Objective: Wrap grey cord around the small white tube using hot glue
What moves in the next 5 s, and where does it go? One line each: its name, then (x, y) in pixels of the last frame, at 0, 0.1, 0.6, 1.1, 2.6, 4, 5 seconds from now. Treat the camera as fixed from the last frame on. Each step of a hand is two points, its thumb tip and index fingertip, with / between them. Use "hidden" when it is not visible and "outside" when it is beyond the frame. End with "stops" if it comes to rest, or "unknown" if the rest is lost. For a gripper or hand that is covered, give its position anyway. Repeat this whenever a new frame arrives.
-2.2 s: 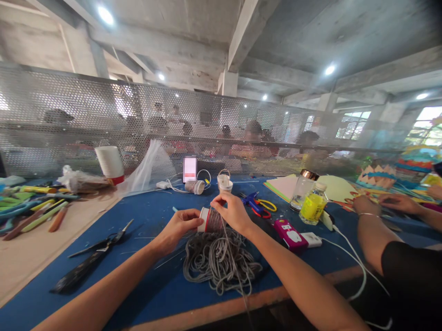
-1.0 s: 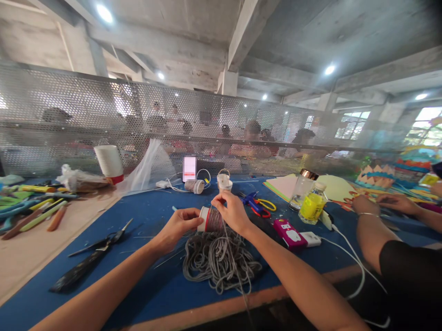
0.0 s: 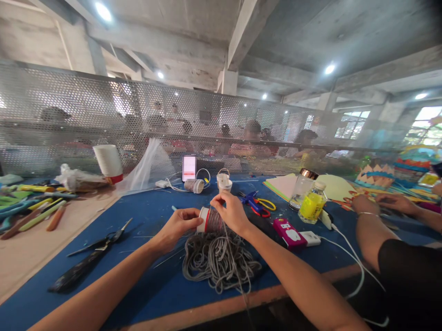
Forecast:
small white tube with red stripe and cord wrapping: (209, 220) (209, 220) (209, 221) (210, 222) (208, 217) (199, 200) (199, 202)
left hand: (205, 220)/(206, 222) (204, 221)/(205, 222) (205, 221)/(206, 223) (205, 222)/(206, 224) (203, 218)/(204, 221) (193, 204)/(195, 204) (193, 204)/(194, 205)
right hand: (213, 202)/(213, 204) (213, 202)/(213, 205) (212, 204)/(213, 206) (211, 205)/(213, 207) (216, 198)/(212, 206) (213, 205)/(214, 218) (249, 202)/(254, 195)

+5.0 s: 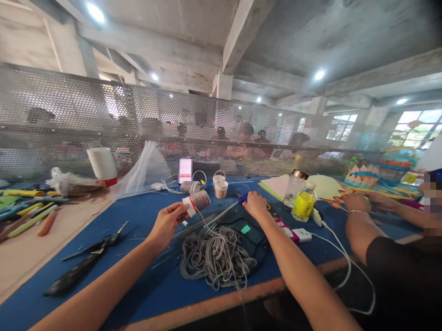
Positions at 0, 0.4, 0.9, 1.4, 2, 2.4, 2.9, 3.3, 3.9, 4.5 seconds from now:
blue hot glue gun: (244, 199) (244, 199) (255, 179) (235, 183) (214, 204) stops
right hand: (245, 203)/(250, 196) (247, 204)/(251, 200) (256, 187)/(260, 181) (229, 189)/(228, 192) (208, 212)/(212, 213) stops

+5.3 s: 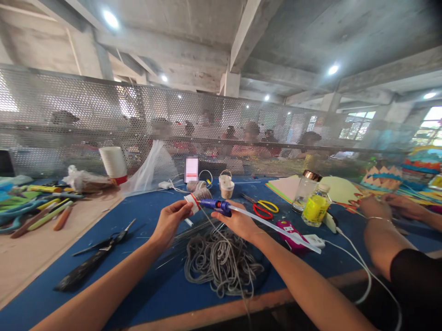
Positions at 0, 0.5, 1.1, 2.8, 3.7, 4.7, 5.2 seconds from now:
blue hot glue gun: (220, 207) (220, 207) (219, 207) (242, 185) (257, 192) (253, 200) (253, 200)
right hand: (214, 214)/(220, 212) (213, 214)/(219, 213) (214, 215)/(220, 214) (238, 190)/(239, 191) (258, 200)/(262, 197) (205, 220)/(205, 217) (215, 208)/(213, 209)

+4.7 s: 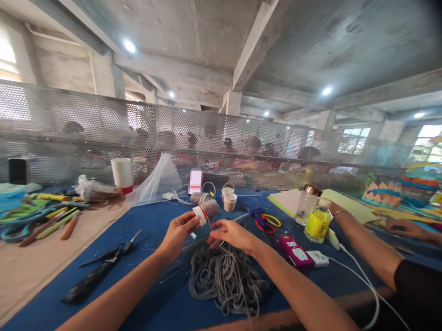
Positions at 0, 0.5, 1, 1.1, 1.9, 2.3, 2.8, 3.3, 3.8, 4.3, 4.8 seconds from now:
small white tube with red stripe and cord wrapping: (207, 212) (210, 217) (215, 223) (216, 224) (219, 226) (219, 227) (218, 227) (219, 227) (218, 228) stops
left hand: (201, 217)/(204, 213) (205, 221)/(209, 220) (211, 226)/(214, 227) (212, 227)/(215, 228) (213, 229)/(215, 232) stops
right hand: (211, 232)/(210, 229) (221, 220)/(219, 221) (220, 215)/(219, 215) (220, 214)/(219, 215) (221, 214)/(221, 215) (222, 214)/(221, 215) (223, 214)/(222, 215) (223, 214)/(222, 214) (223, 214)/(222, 216) stops

